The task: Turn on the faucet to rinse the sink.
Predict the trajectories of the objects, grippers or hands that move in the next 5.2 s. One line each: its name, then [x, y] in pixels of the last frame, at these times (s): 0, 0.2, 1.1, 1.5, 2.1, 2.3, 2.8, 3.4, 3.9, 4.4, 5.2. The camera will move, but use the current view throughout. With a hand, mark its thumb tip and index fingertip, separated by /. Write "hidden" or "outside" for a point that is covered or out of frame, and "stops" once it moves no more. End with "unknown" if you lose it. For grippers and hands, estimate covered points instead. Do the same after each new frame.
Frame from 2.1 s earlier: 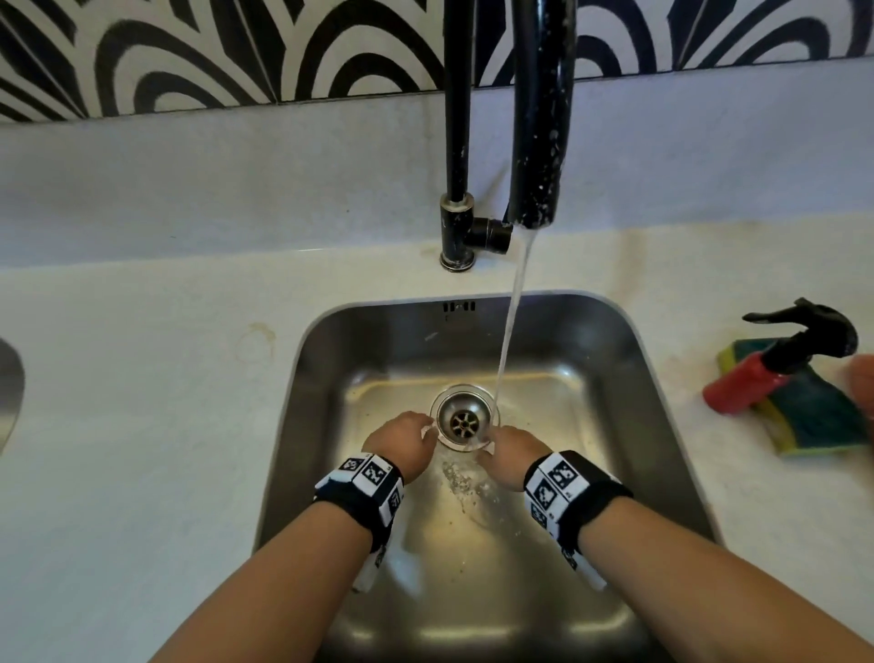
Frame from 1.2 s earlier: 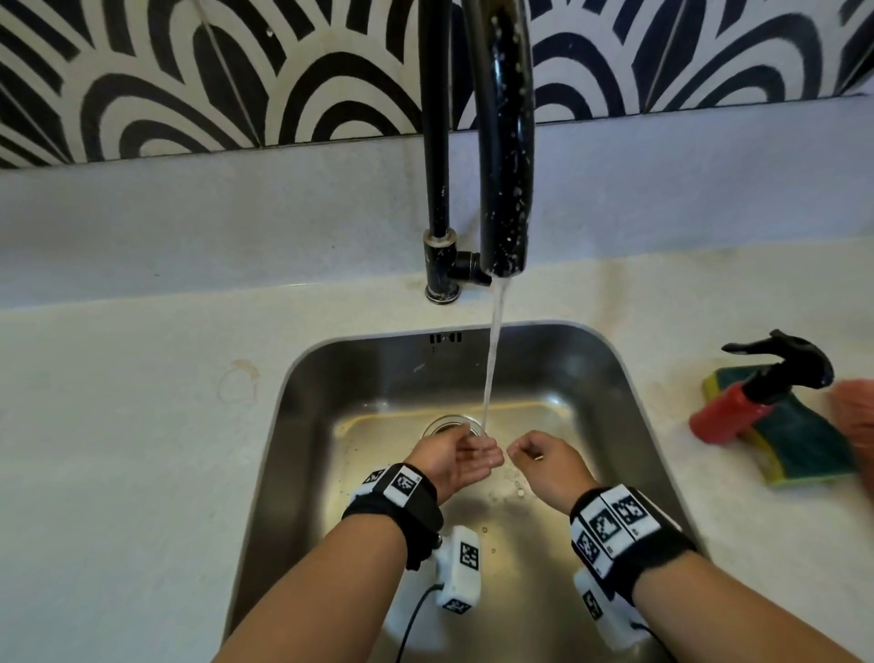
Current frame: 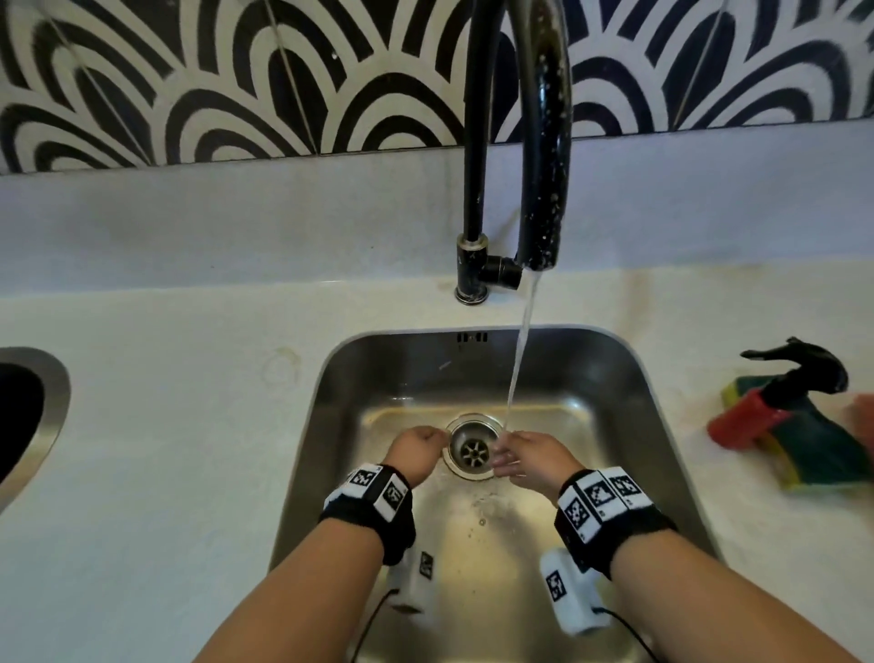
left hand: [446, 433]/[455, 443] [464, 419]/[486, 432] [432, 362]/[447, 389] [399, 386]/[398, 385] [426, 454]/[440, 467] [424, 468]/[430, 475] [411, 473]/[410, 464] [427, 475]/[426, 464] [424, 476]/[420, 466] [445, 465]/[448, 465] [482, 431]/[506, 441]
right hand: [497, 443]/[492, 454] [495, 434]/[486, 439] [528, 365]/[523, 376] [533, 372]/[524, 387] [498, 422]/[480, 445] [496, 432]/[479, 451] [472, 333]/[460, 345] [492, 438]/[475, 451] [509, 331]/[493, 340] [511, 410]/[500, 421] [503, 411]/[487, 437]

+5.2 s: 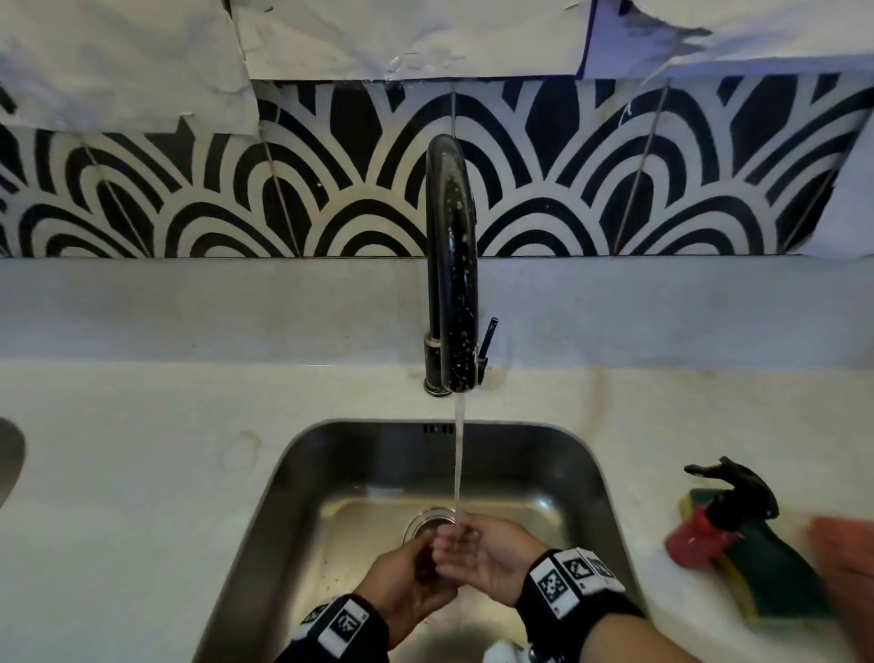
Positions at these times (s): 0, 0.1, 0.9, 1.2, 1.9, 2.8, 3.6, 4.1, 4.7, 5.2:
left hand: [437, 534]/[461, 547] [431, 538]/[453, 556] [465, 496]/[488, 539] [467, 507]/[478, 548] [445, 507]/[464, 553] [445, 540]/[456, 567] [467, 466]/[486, 502] [471, 438]/[486, 469] [450, 518]/[448, 519] [442, 544]/[439, 532]
right hand: [459, 513]/[438, 542] [462, 513]/[444, 538] [500, 88]/[485, 140] [433, 53]/[431, 116] [403, 247]/[452, 192] [444, 478]/[439, 507] [405, 64]/[405, 134] [416, 239]/[438, 212] [452, 483]/[438, 502] [437, 504]/[451, 519]

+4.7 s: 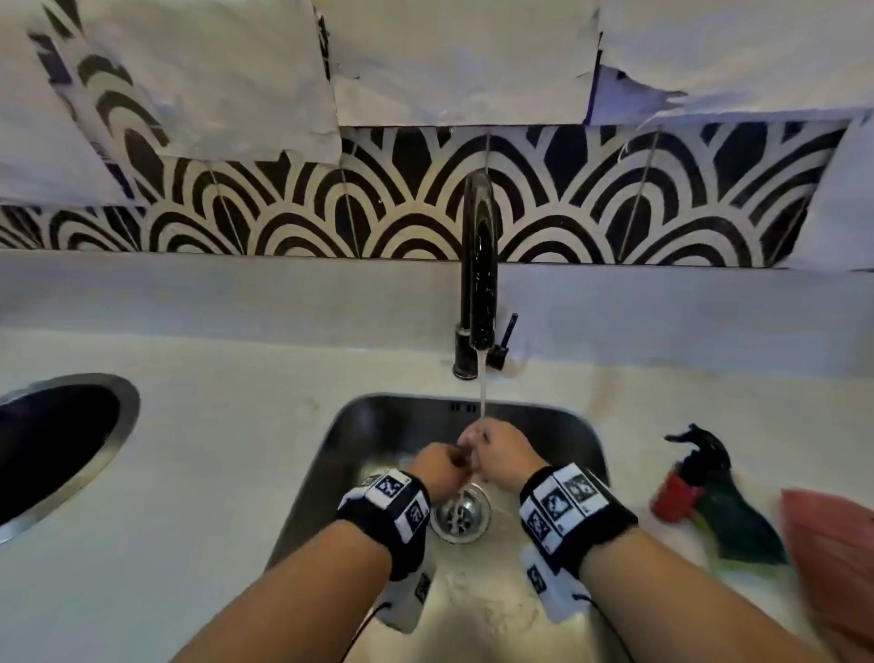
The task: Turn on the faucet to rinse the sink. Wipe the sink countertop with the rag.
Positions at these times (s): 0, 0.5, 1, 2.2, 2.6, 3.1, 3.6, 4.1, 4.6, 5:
left hand: [471, 467]/[469, 471] [463, 489]/[461, 482] [469, 498]/[470, 495] [467, 459]/[469, 448] [450, 450]/[452, 444] [449, 454]/[453, 446] [445, 453]/[449, 448] [451, 466]/[452, 454] [507, 524]/[505, 502] [640, 561]/[638, 524]
right hand: [474, 438]/[462, 449] [461, 454]/[472, 465] [515, 500]/[516, 506] [518, 342]/[525, 335] [499, 329]/[500, 336] [494, 332]/[490, 330] [488, 348]/[495, 329] [493, 463]/[485, 442] [568, 559]/[553, 526] [753, 592]/[737, 572]

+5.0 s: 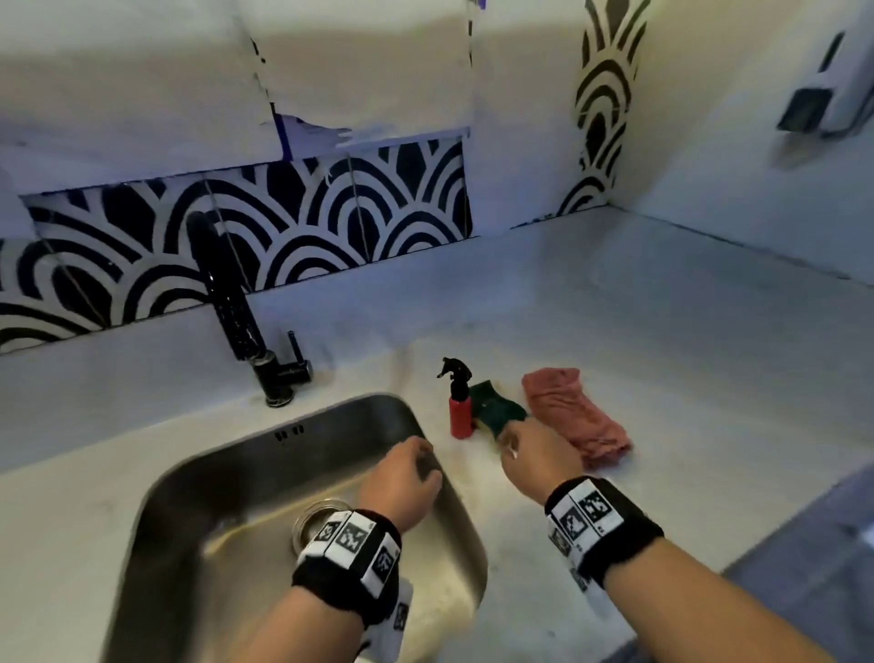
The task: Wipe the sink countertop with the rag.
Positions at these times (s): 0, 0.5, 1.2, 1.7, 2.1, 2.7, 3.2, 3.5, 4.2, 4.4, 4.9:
pink rag: [576, 414] [567, 403] [532, 382] [574, 447] [598, 475] [556, 548] [492, 486] [496, 546] [390, 649] outside outside
left hand: [438, 467]/[434, 444] [558, 443]/[550, 420] [573, 384]/[564, 352] [625, 454]/[592, 418] [607, 526]/[605, 484] outside/[558, 616] [477, 621]/[492, 537] [503, 608]/[480, 535] outside outside outside
right hand: [506, 447]/[498, 441] [575, 412]/[559, 378] [560, 387]/[537, 361] [598, 423]/[604, 436] [606, 483]/[597, 459] [553, 637]/[538, 567] [470, 512]/[471, 478] [509, 609]/[484, 539] outside/[421, 625] outside outside

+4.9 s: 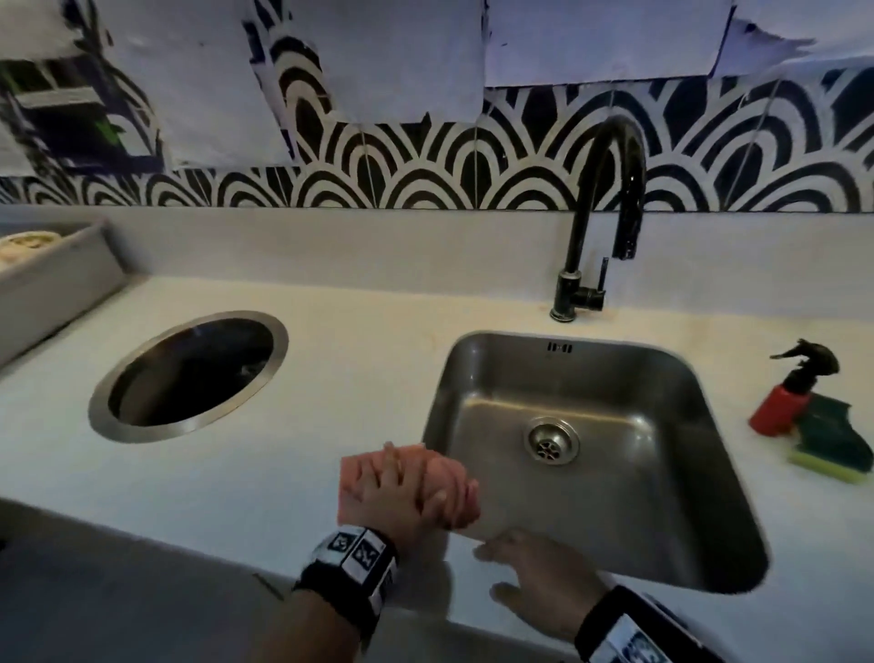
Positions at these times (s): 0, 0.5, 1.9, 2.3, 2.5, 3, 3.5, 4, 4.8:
pink rag: [417, 487] [432, 459] [435, 351] [380, 426] [375, 466] [548, 593] [819, 630] outside outside
left hand: [439, 492]/[414, 448] [432, 458]/[436, 420] [439, 370]/[432, 340] [383, 449]/[375, 417] [370, 494]/[361, 459] [569, 646]/[541, 576] outside/[846, 626] outside outside
right hand: [487, 584]/[466, 541] [480, 553]/[474, 538] [425, 493]/[426, 485] [465, 529]/[466, 525] [530, 545]/[528, 539] [727, 605]/[715, 569] outside/[850, 564] outside outside

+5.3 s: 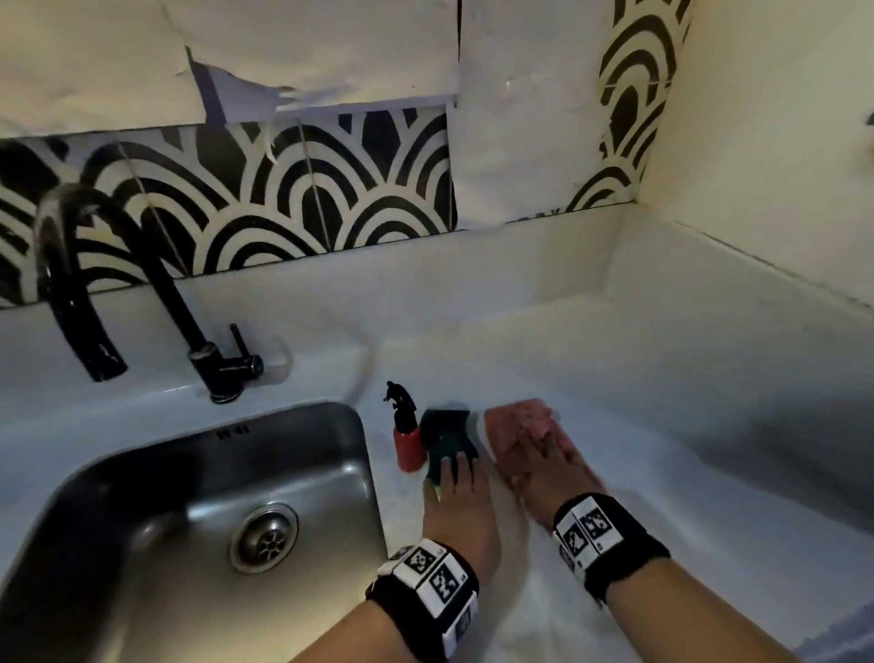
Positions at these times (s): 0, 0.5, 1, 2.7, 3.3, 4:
pink rag: [533, 437] [516, 408] [514, 411] [506, 450] [418, 619] outside
left hand: [486, 532]/[470, 459] [483, 489]/[468, 432] [457, 502]/[457, 451] [413, 484]/[389, 445] [426, 622]/[392, 549] outside
right hand: [508, 469]/[511, 422] [493, 436]/[499, 392] [501, 427]/[485, 395] [484, 457]/[485, 458] outside/[398, 618] outside

